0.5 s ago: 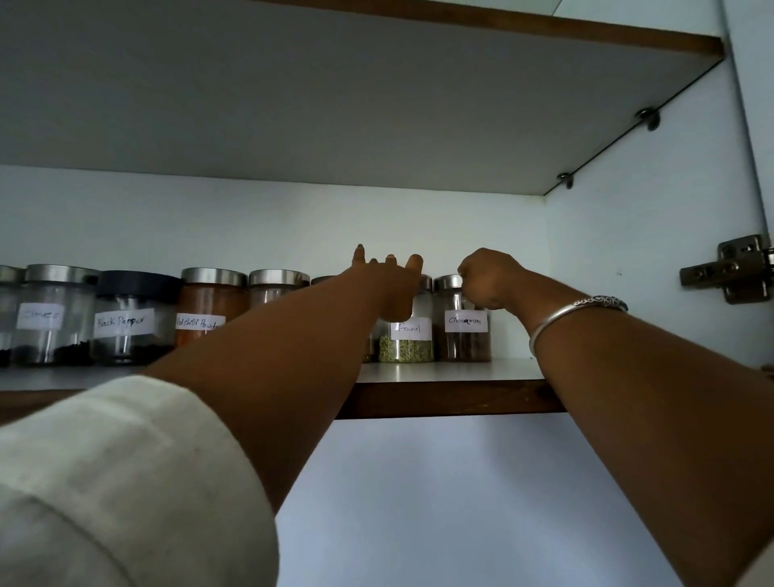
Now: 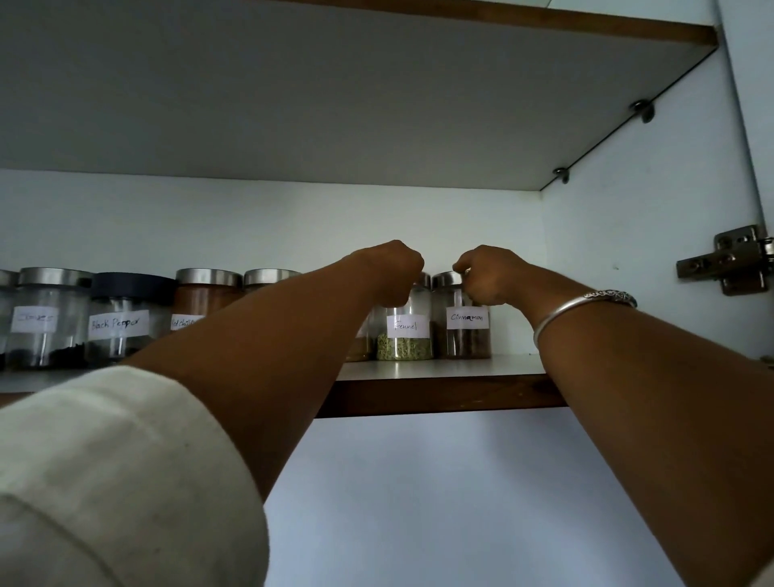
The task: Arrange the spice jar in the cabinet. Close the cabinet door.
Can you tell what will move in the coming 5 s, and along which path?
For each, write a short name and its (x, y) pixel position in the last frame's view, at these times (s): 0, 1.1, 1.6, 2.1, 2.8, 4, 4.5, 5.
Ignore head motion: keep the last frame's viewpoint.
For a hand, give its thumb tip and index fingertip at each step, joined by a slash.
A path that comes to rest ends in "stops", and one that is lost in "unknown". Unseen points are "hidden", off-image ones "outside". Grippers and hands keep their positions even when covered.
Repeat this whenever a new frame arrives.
left hand: (399, 285)/(405, 273) (371, 345)/(349, 350) (226, 441)/(235, 383) unknown
right hand: (474, 279)/(462, 274) (408, 347)/(413, 347) (234, 500)/(301, 400) unknown

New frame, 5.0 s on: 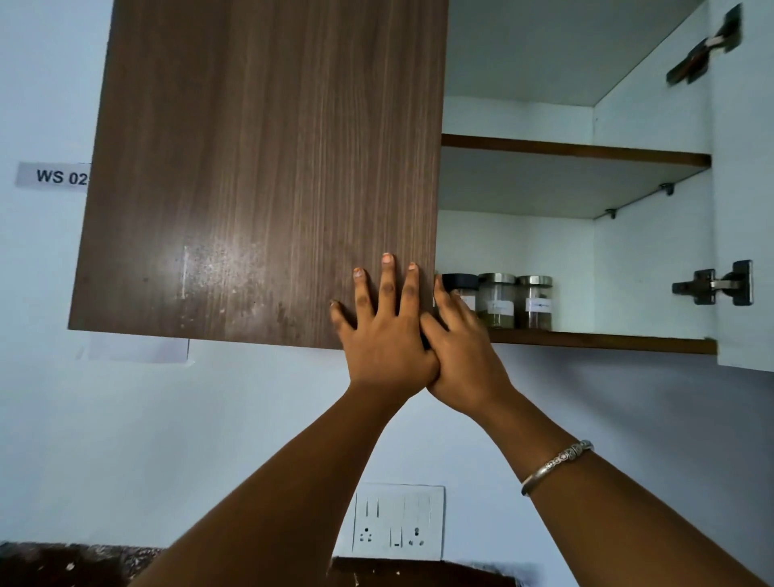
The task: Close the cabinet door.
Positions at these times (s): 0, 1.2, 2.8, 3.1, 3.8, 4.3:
wooden cabinet door: (746, 182) (746, 182) outside outside outside (613, 165)
left hand: (438, 322)/(412, 257) (407, 424)/(426, 340) unknown
right hand: (409, 357)/(406, 300) (434, 413)/(445, 330) unknown

